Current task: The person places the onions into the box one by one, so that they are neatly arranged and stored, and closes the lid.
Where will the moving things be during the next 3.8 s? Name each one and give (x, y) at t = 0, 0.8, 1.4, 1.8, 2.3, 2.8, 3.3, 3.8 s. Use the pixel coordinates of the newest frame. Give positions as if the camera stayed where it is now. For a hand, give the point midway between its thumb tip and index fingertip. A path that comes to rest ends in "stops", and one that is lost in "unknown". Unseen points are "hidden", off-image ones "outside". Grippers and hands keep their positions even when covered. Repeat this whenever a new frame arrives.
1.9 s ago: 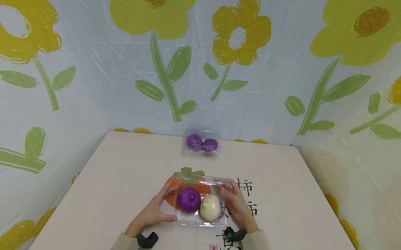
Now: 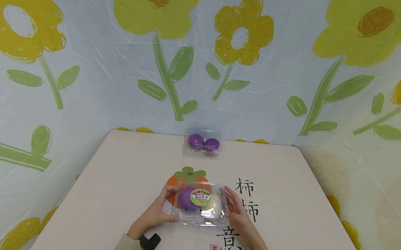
clear plastic clamshell box with oval label, holding a purple and a white onion: (201, 204) (200, 204) (200, 205) (200, 204) (200, 204) (200, 204) (200, 199) (201, 188)
left hand: (178, 205) (179, 200) (179, 201) (179, 201) (178, 199) (185, 210) (186, 205) (188, 192)
right hand: (226, 202) (226, 204) (226, 204) (226, 205) (227, 201) (215, 213) (213, 209) (213, 195)

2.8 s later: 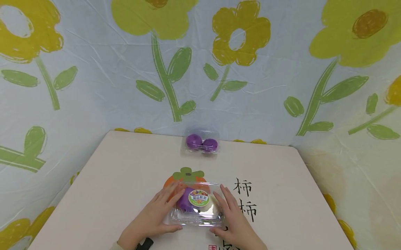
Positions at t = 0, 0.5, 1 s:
clear plastic clamshell box with oval label, holding a purple and a white onion: (199, 204) (198, 199) (199, 188)
left hand: (183, 210) (184, 205) (186, 192)
right hand: (213, 212) (211, 208) (212, 195)

